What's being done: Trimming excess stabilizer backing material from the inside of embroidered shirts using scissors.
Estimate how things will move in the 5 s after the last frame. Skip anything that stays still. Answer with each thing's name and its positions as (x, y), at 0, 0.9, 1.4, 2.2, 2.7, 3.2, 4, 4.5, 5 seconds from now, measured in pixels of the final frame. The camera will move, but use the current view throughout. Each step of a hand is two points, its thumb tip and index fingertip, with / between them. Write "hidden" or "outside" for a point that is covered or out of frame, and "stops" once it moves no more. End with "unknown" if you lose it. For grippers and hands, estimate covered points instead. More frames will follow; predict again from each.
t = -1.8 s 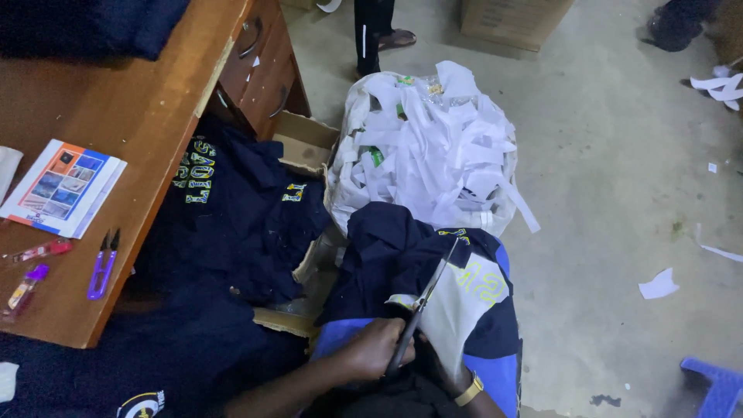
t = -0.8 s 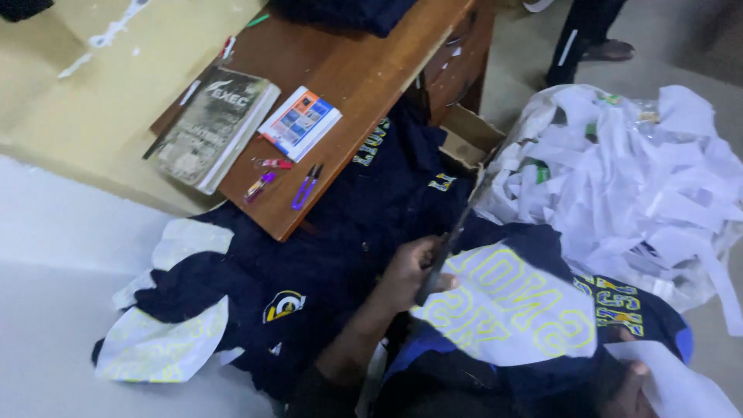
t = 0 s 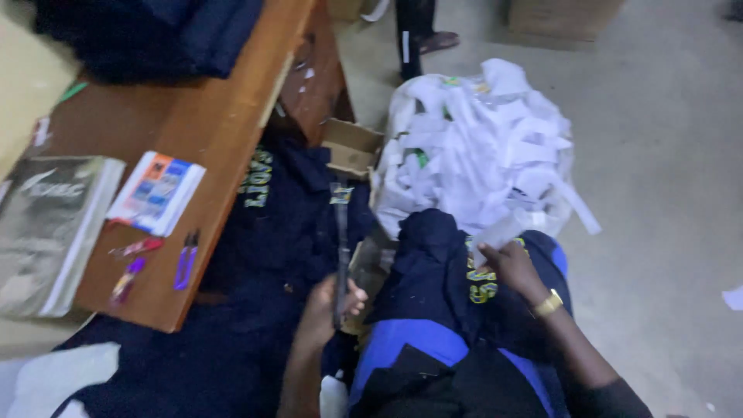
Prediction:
large black-handled scissors: (341, 261) (516, 285) (482, 228) (314, 233) (134, 225) (153, 196) stops
purple thread snips: (187, 260) (187, 260) (187, 260) (187, 260) (187, 260) (185, 254) (400, 244) (425, 267) (424, 277)
navy embroidered shirt: (464, 279) (523, 299) (540, 291) (500, 293) (473, 279) (487, 291) (473, 297) (478, 288) (484, 296)
left hand: (360, 299)/(351, 294) (484, 284)/(482, 274) (506, 275)/(505, 273) (312, 272)/(290, 256) (156, 252)/(132, 255) (202, 258)/(189, 256) (418, 252)/(412, 231) (427, 270)/(433, 263) (428, 277)/(444, 249)
right hand: (480, 243)/(480, 261) (652, 305)/(624, 297) (658, 327)/(652, 311) (564, 315)/(560, 302) (570, 290)/(562, 271) (535, 331)/(530, 307) (498, 358)/(490, 326) (510, 333)/(508, 315) (514, 332)/(504, 299)

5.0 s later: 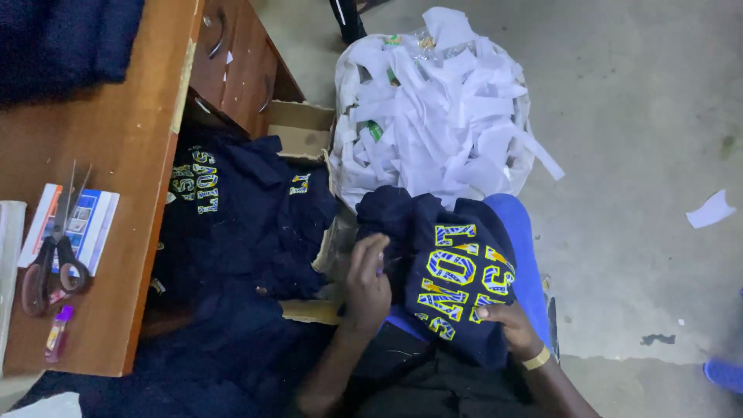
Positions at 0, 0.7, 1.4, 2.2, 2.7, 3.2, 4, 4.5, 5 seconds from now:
purple thread snips: (381, 267) (416, 290) (414, 290) (409, 291) (409, 298) stops
left hand: (382, 268)/(394, 236) (426, 286)/(428, 285) (426, 301)/(430, 274) (413, 299)/(403, 277) (420, 295)/(410, 273) (419, 298)/(408, 277) (415, 300)/(406, 277) (416, 301)/(411, 279) (417, 301)/(411, 281)
right hand: (479, 306)/(468, 271) (461, 318)/(454, 284) (475, 319)/(475, 282) (472, 346)/(461, 289) (468, 353)/(460, 296) (485, 347)/(461, 285) (490, 336)/(457, 281) (492, 336)/(452, 284) (476, 325)/(455, 281)

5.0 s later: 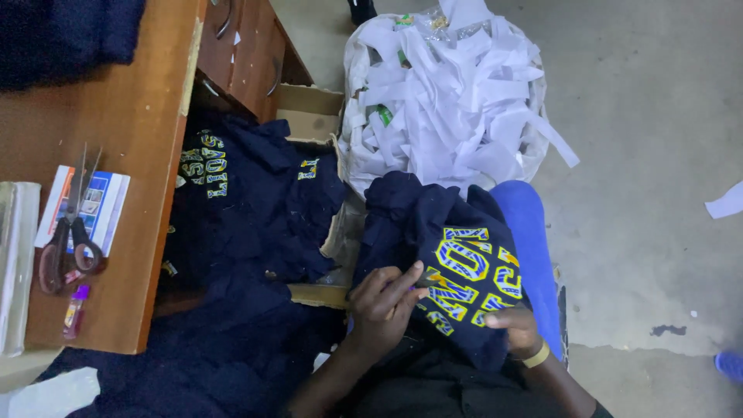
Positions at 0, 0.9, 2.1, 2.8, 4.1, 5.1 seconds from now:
purple thread snips: (418, 284) (432, 291) (426, 290) (430, 293) (454, 278) (445, 277)
navy embroidered shirt: (450, 267) (451, 253) (449, 252) (452, 259) (460, 275) (464, 275)
left hand: (427, 289)/(421, 268) (447, 296)/(438, 273) (437, 295)/(431, 272) (437, 297)/(438, 280) (470, 284)/(470, 257) (473, 293)/(466, 259)
right hand: (485, 314)/(465, 270) (453, 304)/(450, 275) (458, 302)/(462, 272) (462, 305)/(461, 270) (496, 298)/(485, 270) (512, 287)/(502, 257)

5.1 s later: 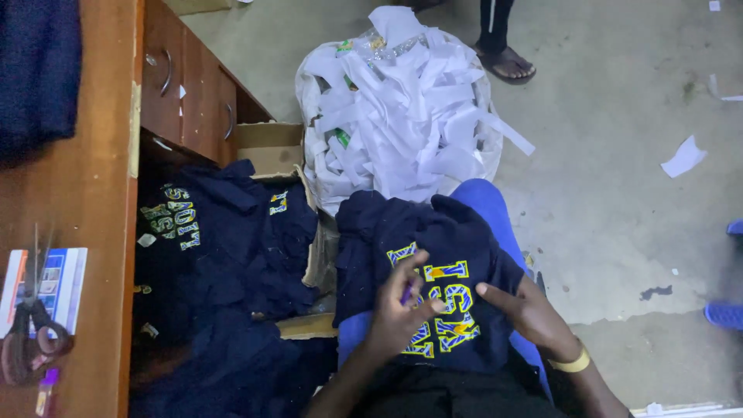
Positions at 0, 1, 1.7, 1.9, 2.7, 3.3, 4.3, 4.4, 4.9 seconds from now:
purple thread snips: (409, 290) (362, 253) hidden hidden (367, 250) (343, 240) (358, 338) (349, 316) (386, 219)
navy embroidered shirt: (427, 284) (411, 275) (421, 278) (406, 261) (405, 234) (413, 235) (407, 267) (407, 267) (418, 264)
left hand: (437, 301)/(426, 268) (369, 258)/(377, 257) (379, 283)/(381, 257) (445, 304)/(453, 293) (381, 244)/(386, 240) (337, 213)/(338, 206) (371, 331)/(371, 340) (362, 311)/(364, 325) (408, 229)/(394, 233)
right hand: (472, 287)/(461, 259) (467, 269)/(419, 245) (482, 220)/(507, 248) (481, 204)/(505, 224) (414, 262)/(417, 240) (418, 286)/(422, 289) (455, 206)/(459, 207) (459, 216)/(465, 220) (484, 221)/(485, 223)

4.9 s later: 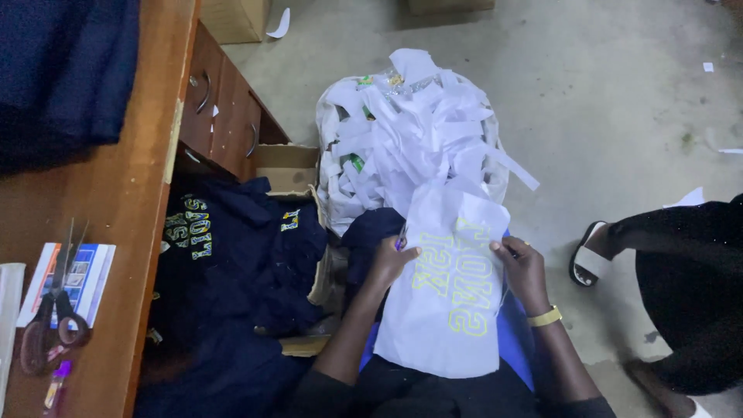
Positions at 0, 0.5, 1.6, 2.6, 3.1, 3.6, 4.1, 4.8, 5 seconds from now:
purple thread snips: (401, 239) (393, 248) (401, 239) (437, 246) (452, 248) (439, 252) (425, 256) (407, 191) (392, 173)
navy embroidered shirt: (430, 284) (426, 284) (421, 274) (423, 272) (421, 276) (417, 275) (421, 270) (426, 270) (431, 269)
long white backing strip: hidden hidden (422, 304) (485, 298) (487, 304) (483, 290) (462, 247) (393, 153) (393, 153)
thin white backing strip: hidden hidden hidden hidden (497, 249) (564, 247) (513, 215) hidden hidden
left hand: (422, 250)/(408, 253) (420, 259)/(413, 256) (424, 241)/(417, 248) (468, 261)/(459, 261) (462, 264)/(455, 262) (464, 266)/(458, 264) (430, 231)/(431, 230) (421, 191)/(405, 203) (409, 184)/(402, 184)
right hand: (495, 245)/(496, 248) (474, 267)/(493, 263) (466, 256)/(469, 253) (467, 261)/(473, 268) (490, 266)/(495, 273) (627, 244)/(625, 251) (527, 225)/(526, 213) (464, 320)/(473, 322) (490, 301)/(490, 295)

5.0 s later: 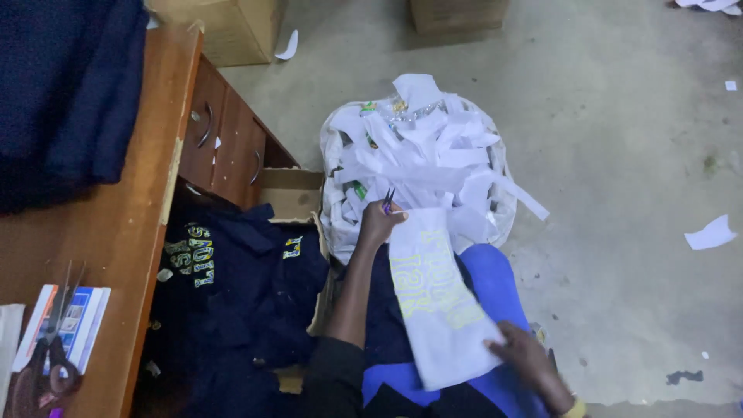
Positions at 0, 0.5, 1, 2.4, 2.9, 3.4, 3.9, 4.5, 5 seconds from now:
large black-handled scissors: (51, 337) (51, 337) (51, 337) (68, 307) (393, 411) (406, 378) (413, 372) (415, 366) (410, 360)
purple thread snips: (388, 203) (370, 338) (275, 338) hidden (64, 411) stops
navy embroidered shirt: (427, 302) (422, 306) (404, 297) (406, 309) (413, 313) (405, 313) (411, 310) (409, 310) (399, 315)
left hand: (407, 212)/(399, 212) (391, 337)/(382, 341) (282, 325)/(283, 320) (85, 354)/(66, 361) outside (401, 416)/(393, 412) (411, 400)/(396, 403) (409, 397)/(402, 396) (399, 396)/(390, 385)
right hand: (488, 338)/(489, 331) (486, 287)/(492, 269) (440, 326)/(456, 349) (451, 333)/(447, 353) (461, 320)/(455, 347) (443, 349)/(437, 357) (446, 374)/(438, 357) (434, 370)/(432, 363) (437, 396)/(433, 345)

